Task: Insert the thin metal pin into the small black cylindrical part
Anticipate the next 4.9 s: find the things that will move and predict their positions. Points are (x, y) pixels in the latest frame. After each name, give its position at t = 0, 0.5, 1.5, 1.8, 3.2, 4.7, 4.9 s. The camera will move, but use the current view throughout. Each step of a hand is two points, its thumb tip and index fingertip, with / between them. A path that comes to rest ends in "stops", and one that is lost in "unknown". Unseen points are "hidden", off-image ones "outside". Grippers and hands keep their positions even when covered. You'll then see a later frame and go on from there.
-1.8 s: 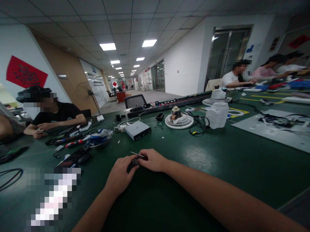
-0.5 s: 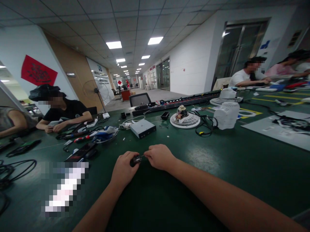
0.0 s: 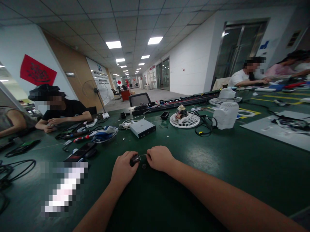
right hand: (147, 155)/(150, 158) (145, 160)/(147, 162) (142, 157)/(140, 157) (143, 158)/(143, 156) (148, 155)/(145, 154) (145, 156)/(145, 157) (143, 161)/(142, 160)

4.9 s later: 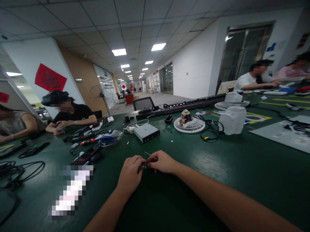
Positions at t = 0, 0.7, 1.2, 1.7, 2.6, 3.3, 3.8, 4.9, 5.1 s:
thin metal pin tool with dark handle: (151, 155) (151, 156) (151, 153) (153, 152) (151, 156) (149, 160) (149, 161) stops
left hand: (140, 167)/(146, 163) (140, 167)/(145, 160) (144, 167)/(145, 162) (145, 168)/(146, 162) (142, 165)/(142, 159) (140, 166)/(141, 161) (140, 166)/(143, 161) (141, 165)/(142, 159) (141, 165)/(142, 158)
right hand: (147, 166)/(146, 165) (147, 164)/(146, 164) (146, 163)/(144, 159) (146, 164)/(145, 158) (149, 159)/(148, 156) (151, 162)/(147, 161) (151, 162)/(147, 162) (147, 167)/(149, 165) (147, 173)/(150, 168)

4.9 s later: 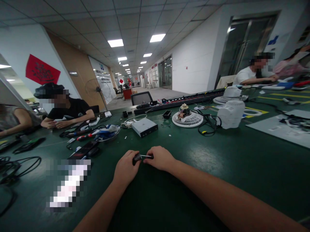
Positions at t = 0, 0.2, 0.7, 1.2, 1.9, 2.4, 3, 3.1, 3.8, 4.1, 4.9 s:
thin metal pin tool with dark handle: (147, 156) (148, 157) (149, 153) (149, 147) (150, 148) (149, 153) (147, 153) (147, 152) (150, 153) (150, 155) (151, 149)
left hand: (139, 160)/(140, 153) (138, 159)/(140, 153) (140, 160)/(141, 153) (141, 161)/(143, 153) (143, 163)/(145, 155) (142, 164)/(145, 158) (143, 163)/(145, 156) (143, 162)/(143, 155) (141, 162)/(141, 159) stops
right hand: (145, 161)/(147, 159) (144, 167)/(147, 162) (147, 158)/(145, 159) (146, 154)/(143, 153) (145, 158)/(146, 158) (144, 162)/(148, 163) (145, 158)/(146, 157) (147, 154)/(146, 152) (153, 154)/(149, 154) (152, 156)/(148, 156) (150, 155)/(151, 152)

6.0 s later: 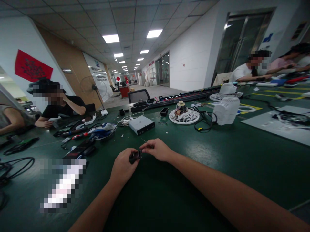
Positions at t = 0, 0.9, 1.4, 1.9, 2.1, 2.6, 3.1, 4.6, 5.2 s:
thin metal pin tool with dark handle: (148, 143) (147, 149) (145, 152) (145, 151) (145, 150) (146, 150) (146, 148) (144, 152) (144, 153)
right hand: (143, 152)/(140, 149) (143, 154)/(143, 154) (142, 156)/(140, 154) (141, 155)/(140, 156) (140, 156)/(139, 156) (143, 156)/(142, 155) (144, 156)/(142, 153) (147, 153)/(144, 153) (147, 154)/(148, 156)

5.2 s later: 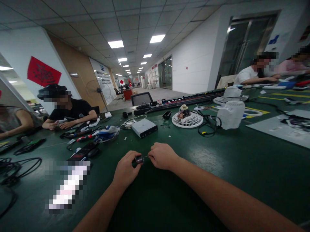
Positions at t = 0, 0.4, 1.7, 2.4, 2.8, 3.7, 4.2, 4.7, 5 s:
thin metal pin tool with dark handle: (147, 156) (147, 159) (149, 153) (148, 155) (147, 152) (148, 156) (147, 156) (149, 149) (147, 150)
left hand: (140, 162)/(142, 157) (140, 163)/(143, 157) (143, 166)/(146, 158) (139, 160)/(137, 155) (139, 161)/(137, 157) (140, 163)/(140, 159) (136, 160)/(136, 156) (140, 163)/(141, 159) (142, 164)/(141, 161)
right hand: (150, 158)/(151, 160) (149, 160)/(150, 162) (147, 160)/(149, 158) (150, 155)/(149, 156) (148, 152)/(149, 153) (147, 156)/(150, 158) (146, 165)/(149, 161) (147, 154)/(144, 154) (146, 157)/(144, 156)

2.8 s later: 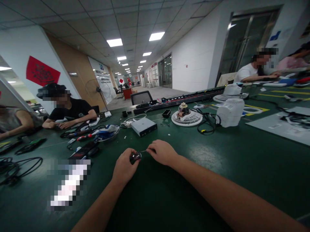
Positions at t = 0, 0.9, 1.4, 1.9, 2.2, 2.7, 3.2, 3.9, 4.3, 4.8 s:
small black cylindrical part: (135, 157) (138, 159) (134, 157) (137, 158) (137, 160) (138, 163) (139, 163) (138, 161) stops
left hand: (138, 159)/(137, 155) (140, 162)/(140, 158) (136, 158)/(135, 155) (140, 161)/(140, 157) (141, 162)/(141, 160) (142, 164)/(141, 163) (142, 164)/(141, 163) (140, 162)/(140, 161) stops
right hand: (147, 150)/(148, 152) (147, 155)/(150, 156) (146, 163)/(149, 160) (146, 152)/(143, 153) (146, 155)/(144, 155) (145, 157)/(146, 156) (146, 160)/(144, 157) (147, 154)/(146, 152) (150, 155)/(147, 155) (151, 155)/(149, 157)

